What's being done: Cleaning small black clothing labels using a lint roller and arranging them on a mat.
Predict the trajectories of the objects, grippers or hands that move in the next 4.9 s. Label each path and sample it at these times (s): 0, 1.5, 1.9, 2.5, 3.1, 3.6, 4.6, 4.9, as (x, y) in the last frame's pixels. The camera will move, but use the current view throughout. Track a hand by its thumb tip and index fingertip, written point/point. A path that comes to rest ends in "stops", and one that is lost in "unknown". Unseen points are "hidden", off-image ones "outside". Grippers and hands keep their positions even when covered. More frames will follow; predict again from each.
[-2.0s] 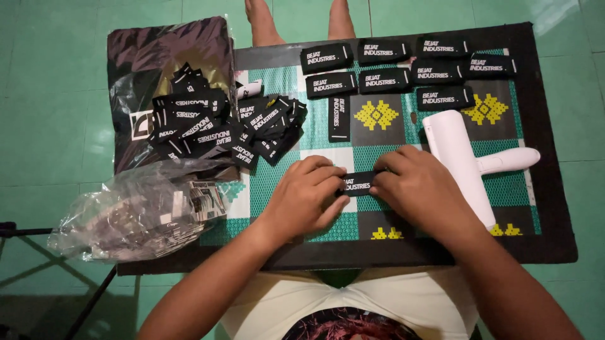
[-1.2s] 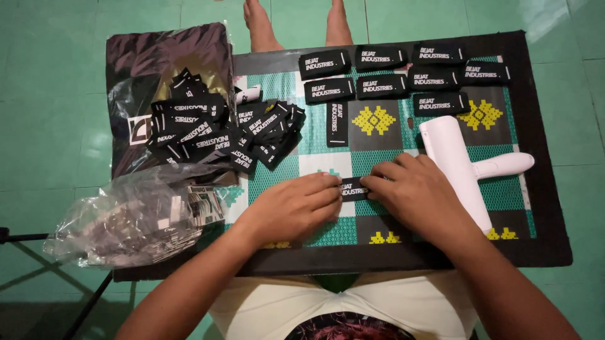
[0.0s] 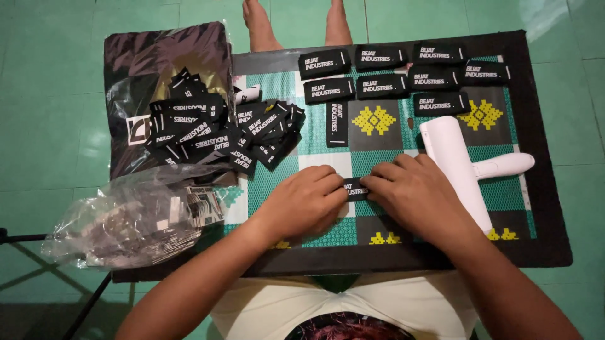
left hand: (343, 200)/(344, 194) (338, 212)/(337, 207) (339, 210)/(336, 206) (336, 213)/(335, 206) (336, 215)/(338, 205) (336, 216)/(339, 207) (334, 217)/(332, 209) (333, 220)/(334, 209)
right hand: (370, 193)/(367, 184) (371, 194)/(369, 182) (380, 192)/(382, 181) (382, 193)/(383, 183) (383, 194)/(385, 184) (382, 194)/(384, 183) (460, 172)/(459, 133) (454, 176)/(456, 125)

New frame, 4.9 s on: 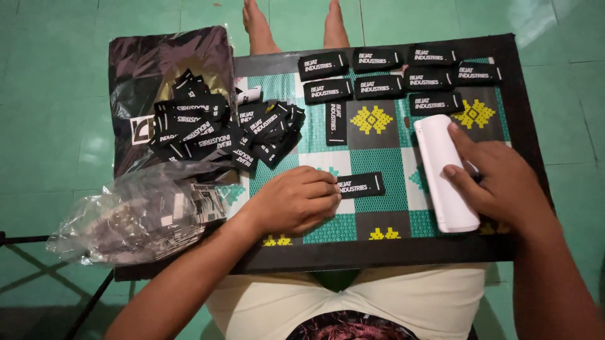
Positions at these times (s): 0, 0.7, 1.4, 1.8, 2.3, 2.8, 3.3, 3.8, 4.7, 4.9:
white lint roller: (448, 174) (372, 202) (379, 201) (388, 202) (407, 201) (372, 204) (387, 204) (402, 202) (375, 203) (377, 204)
black clothing label: (359, 186) (341, 189) (343, 189) (347, 188) (355, 186) (340, 190) (347, 188) (356, 187) (342, 188) (343, 188)
right hand: (451, 172)/(451, 122) (355, 195)/(364, 153) (359, 198)/(362, 157) (367, 199)/(371, 157) (393, 193)/(405, 150) (353, 199)/(358, 158) (366, 201)/(369, 159) (386, 198)/(390, 155) (355, 202)/(358, 159) (356, 201)/(358, 160)

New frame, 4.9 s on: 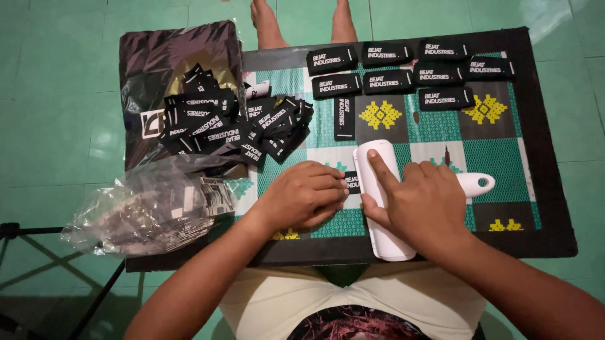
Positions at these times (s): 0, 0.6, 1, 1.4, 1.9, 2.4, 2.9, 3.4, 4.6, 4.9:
white lint roller: (387, 198) (403, 197) (430, 195) (388, 195) (383, 194) (400, 193) (435, 191) (379, 193) (441, 192) (384, 193)
black clothing label: (353, 182) (361, 182) (367, 181) (353, 183) (350, 183) (361, 181) (368, 181) (349, 184) (367, 182) (351, 184)
left hand: (344, 204)/(344, 198) (345, 203)/(345, 199) (343, 204)/(346, 200) (345, 204)/(347, 198) (342, 200)/(344, 198) (342, 201)/(343, 198) (334, 227)/(346, 199) stops
right hand: (366, 196)/(368, 154) (382, 194)/(388, 153) (411, 194)/(418, 144) (375, 193)/(385, 144) (363, 192)/(365, 148) (382, 190)/(387, 146) (422, 182)/(437, 141) (365, 183)/(367, 147) (427, 180)/(440, 142) (371, 186)/(375, 146)

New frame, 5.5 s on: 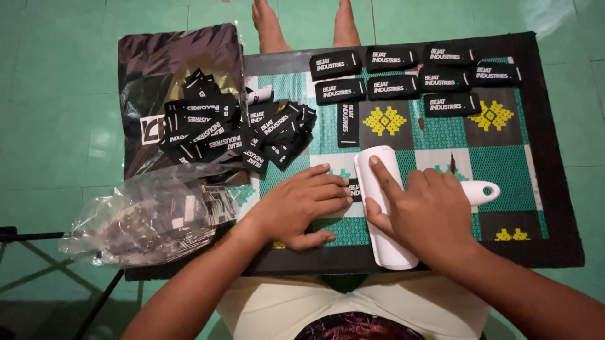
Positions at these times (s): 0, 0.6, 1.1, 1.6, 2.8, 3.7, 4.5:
white lint roller: (389, 205) (427, 203) (403, 202) (390, 203) (389, 202) (433, 199) (383, 200)
black clothing label: (355, 190) (372, 189) (363, 191) (355, 190) (355, 192) (372, 189) (353, 192)
right hand: (370, 199)/(369, 160) (408, 196)/(413, 153) (386, 196)/(395, 146) (371, 196)/(374, 157) (373, 191)/(379, 154) (412, 192)/(423, 145) (366, 193)/(368, 155)

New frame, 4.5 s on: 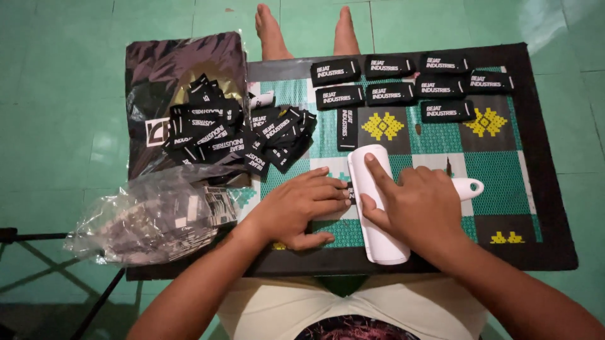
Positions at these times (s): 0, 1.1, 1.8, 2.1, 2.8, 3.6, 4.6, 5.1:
white lint roller: (381, 202) (445, 200) (386, 201) (398, 200) (463, 194) (468, 190) stops
black clothing label: (352, 194) (371, 192) (354, 192) (361, 192) (372, 192) stops
right hand: (365, 196)/(367, 158) (431, 189)/(446, 152) (369, 192)/(371, 157) (381, 191)/(383, 155) (463, 190)/(461, 144) (389, 198)/(389, 192) stops

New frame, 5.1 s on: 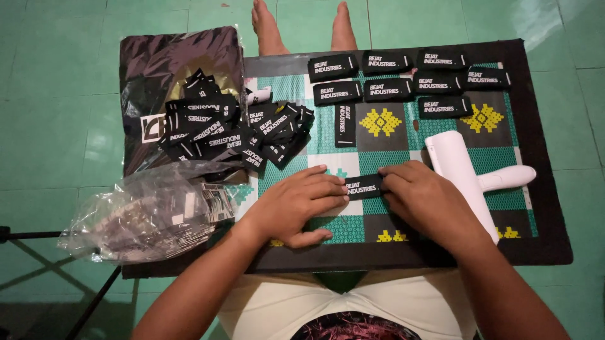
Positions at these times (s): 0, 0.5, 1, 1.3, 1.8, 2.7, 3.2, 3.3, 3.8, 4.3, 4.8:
left hand: (334, 239)/(347, 204) (332, 238)/(347, 204) (334, 238)/(348, 204) (334, 238)/(348, 203) (345, 231)/(345, 200) (345, 236)/(359, 194) (344, 235)/(357, 195) (345, 235)/(355, 197) (359, 198)/(356, 185) (359, 201)/(350, 190) (355, 196)/(356, 193)

